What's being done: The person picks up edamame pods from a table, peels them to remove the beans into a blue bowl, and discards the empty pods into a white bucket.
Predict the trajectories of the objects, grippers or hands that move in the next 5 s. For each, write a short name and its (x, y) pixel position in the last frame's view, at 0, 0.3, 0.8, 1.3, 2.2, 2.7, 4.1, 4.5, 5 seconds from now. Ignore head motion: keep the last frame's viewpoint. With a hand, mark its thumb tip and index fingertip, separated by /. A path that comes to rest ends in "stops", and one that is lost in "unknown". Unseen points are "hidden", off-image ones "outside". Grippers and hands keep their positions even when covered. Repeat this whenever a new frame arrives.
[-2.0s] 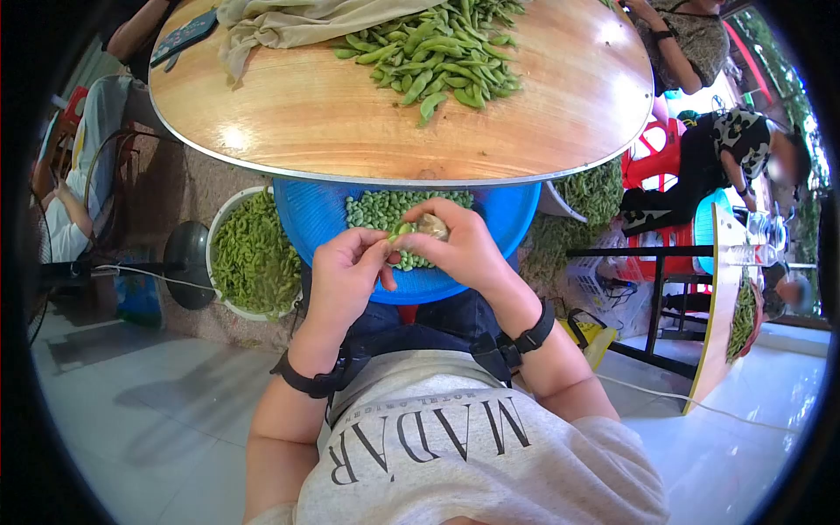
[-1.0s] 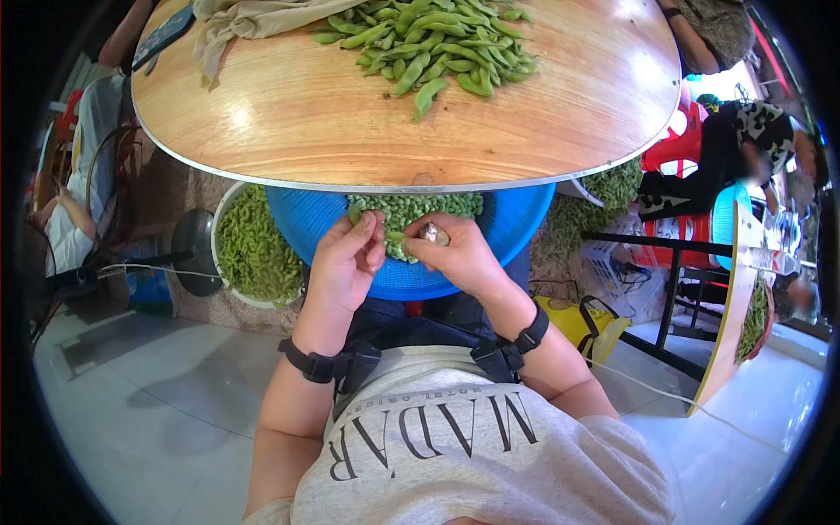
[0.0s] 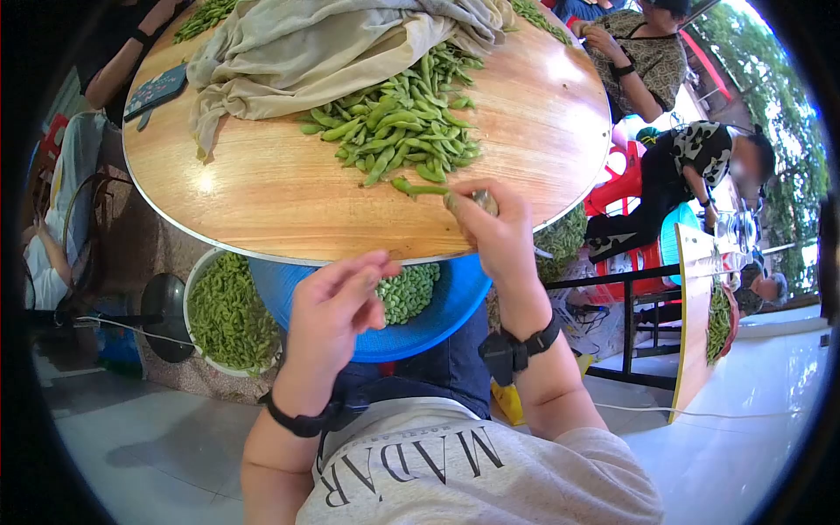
green edamame pod: (420, 189) (387, 245) (393, 287) (374, 293) hidden hidden hidden hidden hidden
green edamame pod: (430, 173) (430, 173) (430, 173) (430, 173) (426, 192) (452, 281) (373, 322) (369, 328) hidden
left hand: (371, 267)/(384, 256) (394, 254)/(402, 243) (389, 306)/(392, 285) (372, 307)/(377, 299) (209, 341)/(198, 332) (449, 290)/(447, 274) (362, 316)/(368, 318) (363, 319)/(365, 324) (303, 298)/(300, 292)
right hand: (453, 200)/(454, 197) (418, 287)/(423, 270) (403, 273)/(402, 302) (377, 290)/(384, 303) (422, 181)/(433, 177) (481, 275)/(484, 282) (378, 324)/(392, 326) (376, 331)/(379, 315) (452, 150)/(459, 136)

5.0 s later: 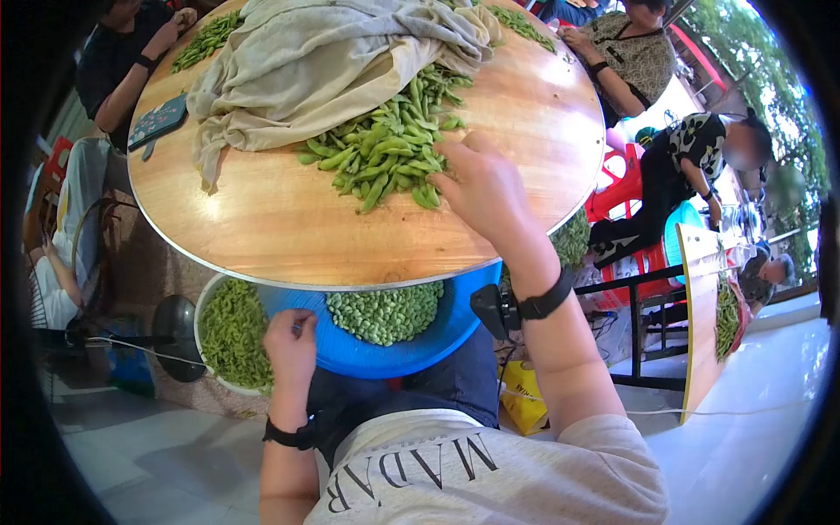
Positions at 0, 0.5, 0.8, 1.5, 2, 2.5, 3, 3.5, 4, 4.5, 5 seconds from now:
green edamame pod: hidden (354, 285) (342, 318) (355, 344) (359, 341) (364, 331) (369, 326) (369, 330) (379, 331) hidden hidden
left hand: (309, 319)/(306, 313) (343, 315)/(342, 291) (347, 329)/(349, 318) (356, 358)/(346, 341) (356, 352)/(354, 344) (353, 327)/(362, 330) (367, 343)/(364, 318) (373, 338)/(367, 321) (381, 345)/(379, 325) (241, 345)/(231, 330) (386, 289)/(389, 270)
right hand: (440, 173)/(447, 160) (378, 293)/(379, 282) (375, 328)/(374, 321) (362, 322)/(374, 356) (363, 327)/(368, 347) (371, 336)/(376, 338) (383, 331)/(381, 316) (399, 315)/(397, 306) (396, 337)/(398, 332) (419, 176)/(424, 173) (395, 264)/(388, 260)

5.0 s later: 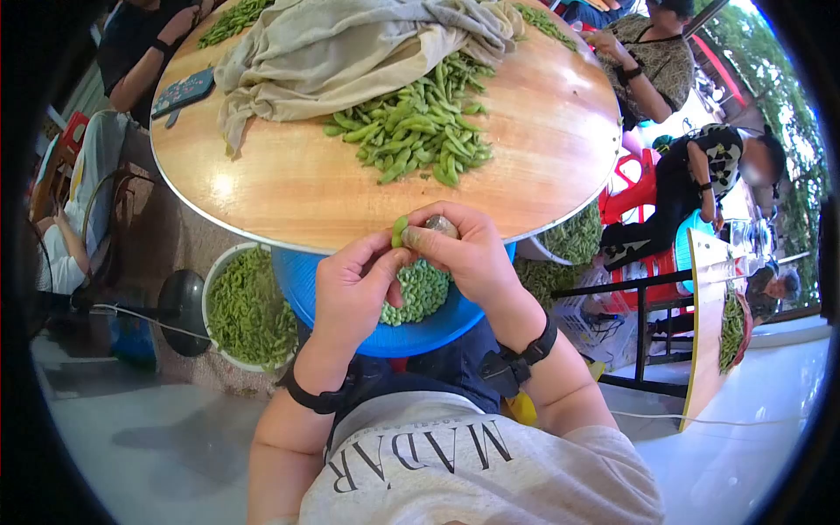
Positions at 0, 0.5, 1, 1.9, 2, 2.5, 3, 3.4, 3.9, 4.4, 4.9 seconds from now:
green edamame pod: (399, 232) (394, 286) (383, 295) (397, 309) (394, 305) (404, 302) hidden hidden hidden hidden hidden
green edamame pod: hidden hidden hidden hidden hidden hidden hidden (435, 184) (432, 209) (413, 260) (381, 299)
left hand: (403, 254)/(407, 236) (393, 305)/(383, 289) (364, 293)/(372, 295) (391, 316)/(393, 323) (388, 311)/(386, 319) (397, 298)/(397, 304) (257, 310)/(247, 314) (391, 276)/(390, 267) (421, 220)/(432, 197) (410, 274)/(402, 258) (369, 315)/(361, 307)
right hand: (414, 228)/(408, 225) (403, 266)/(407, 296) (388, 283)/(393, 295) (411, 304)/(404, 294) (409, 295)/(406, 281) (410, 295)/(405, 288) (465, 179)/(472, 179) (457, 183)/(465, 179) (449, 209)/(457, 198) (431, 238)/(425, 273) (372, 289)/(382, 308)

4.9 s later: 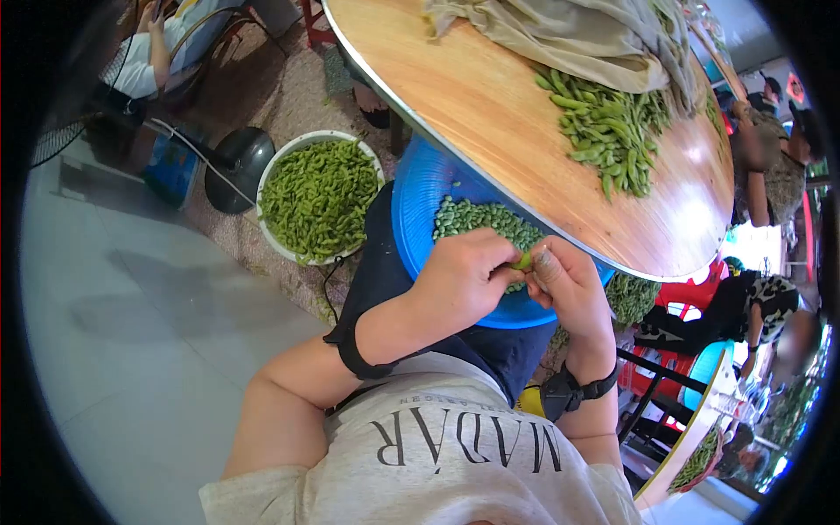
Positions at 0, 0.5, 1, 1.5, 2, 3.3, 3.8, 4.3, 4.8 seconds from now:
green edamame pod: (522, 261) (503, 258) (496, 267) (483, 278) (377, 227) hidden hidden hidden hidden
blue plastic bowl: (492, 236) (492, 236) (492, 236) (492, 236) (492, 236) (479, 245) (477, 244) (472, 246) (505, 245)
left hand: (514, 272)/(514, 260) (487, 258)/(490, 263) (491, 258)/(497, 267) (477, 277)/(484, 263) (361, 221)/(369, 212) (348, 169)/(347, 171) (348, 168)/(348, 171) (321, 155)/(319, 155) (475, 245)/(481, 233)
right hand: (538, 249)/(531, 271) (499, 261)/(503, 274) (506, 280)/(508, 280) (487, 288)/(489, 281) (478, 251)/(474, 236) (448, 279)/(455, 279) (445, 277)/(453, 276) (446, 280)/(452, 276) (489, 317)/(494, 307)

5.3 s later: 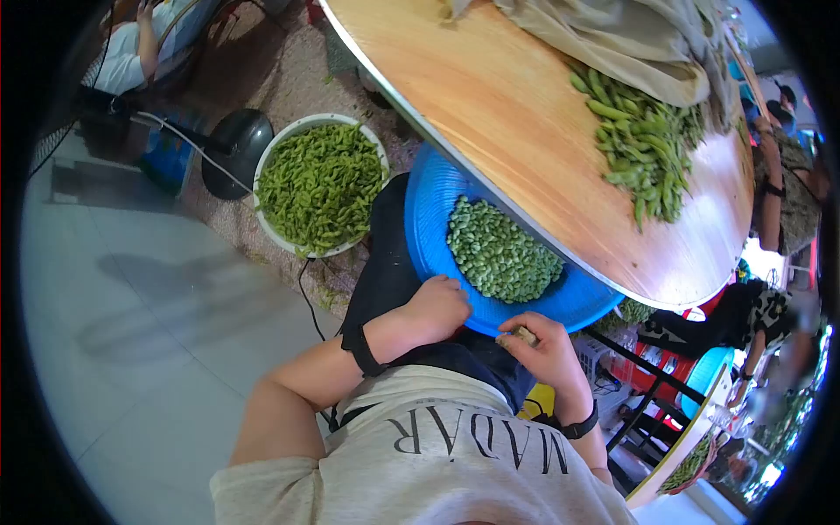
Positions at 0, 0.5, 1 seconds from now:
blue plastic bowl: (507, 247) (485, 241) (489, 260)
left hand: (457, 321)/(456, 315) (356, 189)/(351, 191) (342, 187)/(340, 185)
right hand: (504, 342)/(506, 330) (491, 307)/(495, 302) (507, 315)/(512, 308)

